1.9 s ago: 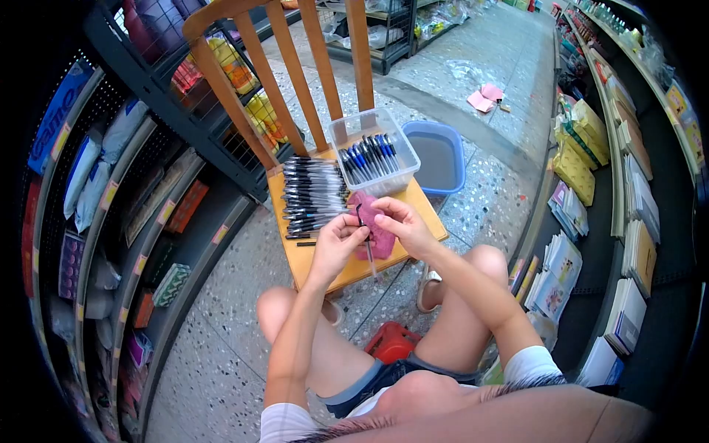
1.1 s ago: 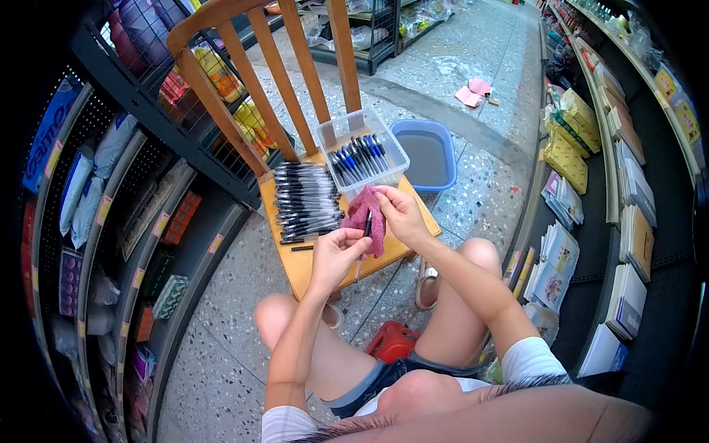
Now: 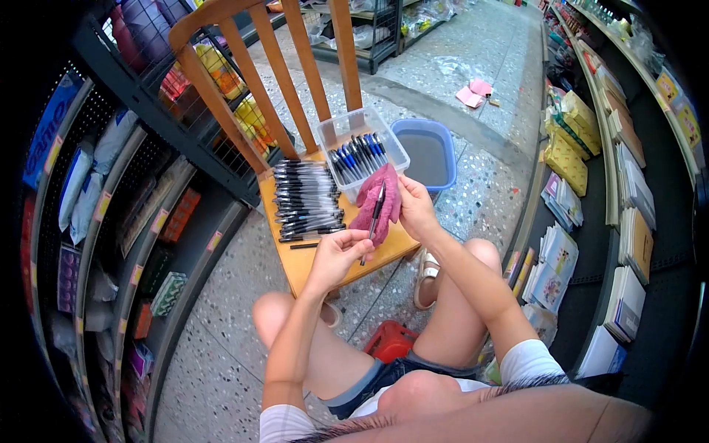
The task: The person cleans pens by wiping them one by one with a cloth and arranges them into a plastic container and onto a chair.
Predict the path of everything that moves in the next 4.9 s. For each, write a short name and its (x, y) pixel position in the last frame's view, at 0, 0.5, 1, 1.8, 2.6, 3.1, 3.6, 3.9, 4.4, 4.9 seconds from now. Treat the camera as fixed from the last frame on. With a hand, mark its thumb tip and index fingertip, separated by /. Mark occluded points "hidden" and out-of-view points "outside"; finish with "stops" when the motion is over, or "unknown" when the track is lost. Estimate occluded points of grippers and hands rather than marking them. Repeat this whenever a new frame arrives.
pink cloth: (377, 203) (365, 215) (367, 219) (359, 230) (347, 238) (345, 240) (349, 240) (345, 238) (346, 242) (350, 242)
clear pen with black grip: (373, 221) (367, 217) (368, 214) (361, 223) (342, 232) (328, 226) (341, 230) (336, 230) (309, 217) (308, 218)
left hand: (369, 242)/(371, 236) (366, 237)/(368, 230) (372, 236)/(377, 238) (332, 223)/(336, 219) (325, 215)/(329, 211) (310, 210)/(317, 206) (325, 215)/(330, 212) (318, 212)/(320, 211) (292, 207)/(297, 201) (288, 209)/(293, 200)
right hand: (393, 182)/(381, 177) (373, 199)/(362, 193) (374, 200)/(361, 204) (361, 214)/(350, 225) (345, 234)/(338, 243) (340, 237)/(335, 247) (345, 236)/(339, 245) (342, 234)/(336, 244) (341, 243)/(336, 251) (347, 243)/(343, 252)

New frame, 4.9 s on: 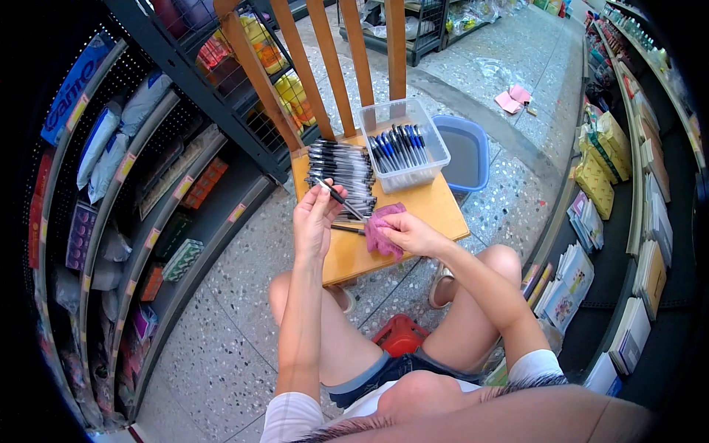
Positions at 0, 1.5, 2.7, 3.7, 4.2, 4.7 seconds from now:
pink cloth: (382, 231) (387, 230) (431, 199) stops
clear pen with black grip: (343, 202) (354, 206) (353, 200) (377, 147) (410, 119) (422, 140)
left hand: (324, 190)/(330, 181) (330, 191)/(336, 182) (329, 189)/(332, 181) (359, 126)/(361, 124) (396, 97)/(398, 95) (415, 115)/(413, 117)
right hand: (379, 232)/(374, 241) (399, 234)/(399, 235) (396, 218)/(393, 210) (408, 179)/(405, 169) (435, 145)/(438, 141) (438, 145)/(439, 142)

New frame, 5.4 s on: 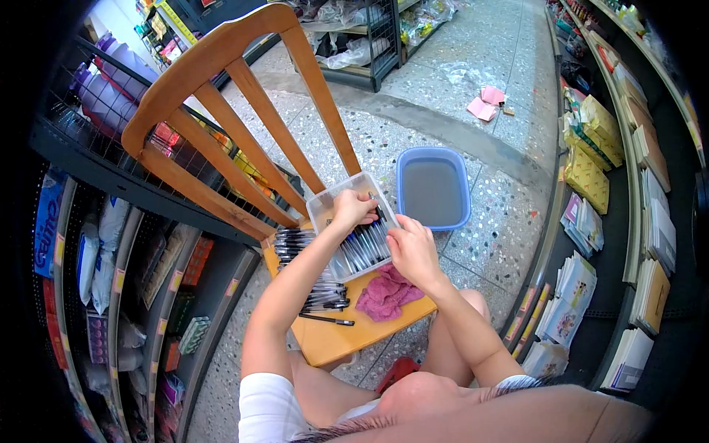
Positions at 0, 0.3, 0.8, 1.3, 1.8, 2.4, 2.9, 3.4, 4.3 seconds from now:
pink cloth: (388, 295) (388, 295) (388, 295) (388, 295) (393, 300) (363, 332) (361, 341) (361, 343) (360, 333)
black pen: (327, 319) (327, 319) (327, 319) (332, 321) (335, 321) (358, 332) (353, 320) (347, 327) (347, 323)
left hand: (376, 202)/(373, 205) (372, 202)/(372, 204) (305, 256)/(312, 248) (322, 325)/(323, 315) (333, 331)/(331, 325) (359, 325)/(352, 319) (353, 327)/(350, 324) (343, 326)/(350, 321) (338, 322)/(347, 319)
right hand: (392, 239)/(394, 234) (392, 240)/(393, 234) (371, 259)/(371, 252) (359, 328)/(354, 321) (364, 315)/(364, 310) (353, 317)/(353, 310) (352, 326)/(350, 322) (355, 323)/(349, 319) (353, 306)/(349, 305)

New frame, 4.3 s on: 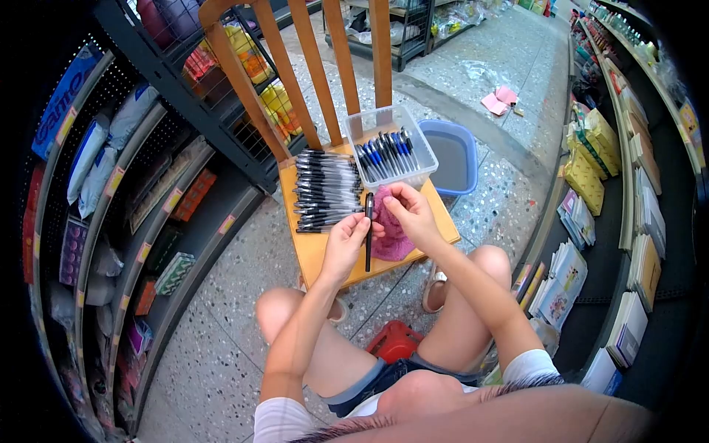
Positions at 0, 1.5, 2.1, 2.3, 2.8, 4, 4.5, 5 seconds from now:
black pen: (369, 233) (379, 207) (371, 232) (366, 230) (368, 230) (339, 214) (337, 218) (336, 210)
left hand: (367, 218)/(375, 219) (382, 240)/(388, 239) (357, 209)/(364, 204) (352, 208)/(359, 205) (358, 210)/(360, 214) (327, 198)/(332, 195) (320, 197)/(318, 204) (315, 194)/(322, 188)
right hand: (388, 199)/(384, 198) (381, 206)/(372, 206) (367, 224)/(361, 236) (365, 226)/(359, 238) (366, 225)/(359, 233) (363, 240)/(360, 249) (368, 242)/(368, 236) (371, 239)/(367, 244)

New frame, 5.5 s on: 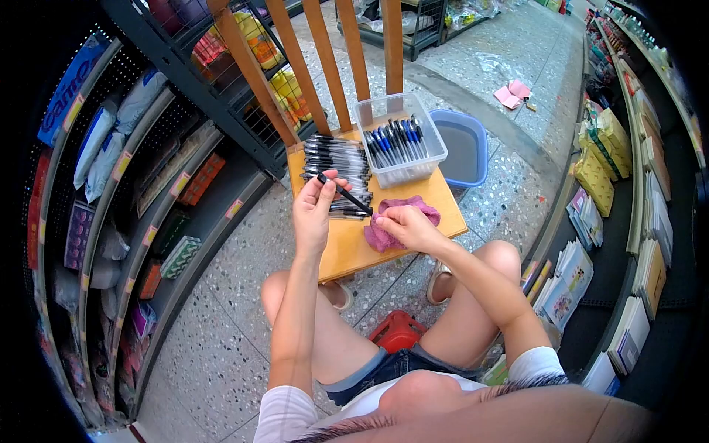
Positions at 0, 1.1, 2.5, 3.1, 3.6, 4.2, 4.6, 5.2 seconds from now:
black pen: (347, 195) (349, 203) (397, 120) (411, 126) (417, 138) stops
left hand: (330, 181)/(336, 174) (325, 180)/(330, 173) (378, 90)/(386, 89) (400, 98)/(401, 101) (409, 115)/(408, 118) (412, 117)/(408, 121) (408, 113)/(406, 117) (323, 174)/(331, 173)
right hand: (379, 221)/(388, 231) (402, 213)/(399, 197) (423, 151)/(422, 144) (435, 145)/(438, 143) (439, 143)/(438, 142) (440, 141)/(440, 140) (440, 141)/(440, 141) (407, 157)/(410, 150)

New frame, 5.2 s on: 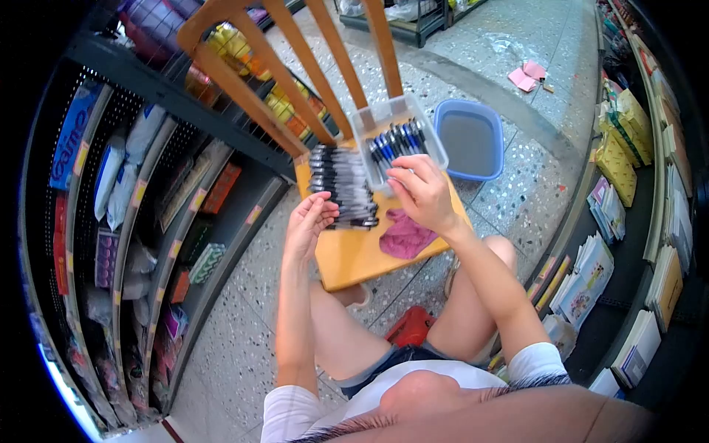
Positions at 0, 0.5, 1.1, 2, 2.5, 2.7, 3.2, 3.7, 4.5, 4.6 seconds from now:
pink cloth: (408, 235) (408, 235) (408, 235) (412, 236) (391, 241) (391, 244) (393, 231) stops
clear pen with black cap: (349, 228) (332, 233) (324, 245) (371, 251) (371, 252) (372, 252) (379, 242) stops
left hand: (319, 198)/(328, 195) (304, 223)/(307, 215) (310, 235)/(315, 231) (378, 236)/(377, 229) (380, 234)/(375, 228) (384, 239)/(378, 232) (386, 246)/(380, 239) (385, 244)/(381, 238) (381, 244)/(389, 243) (379, 242)/(387, 240)
right hand: (396, 181)/(398, 174) (357, 239)/(357, 235) (343, 257)/(345, 253) (413, 206)/(410, 211) (384, 232)/(383, 221) (379, 231)/(376, 216) (389, 212)/(383, 205) (390, 210)/(385, 207) (390, 208)/(382, 214) (388, 206)/(380, 213)

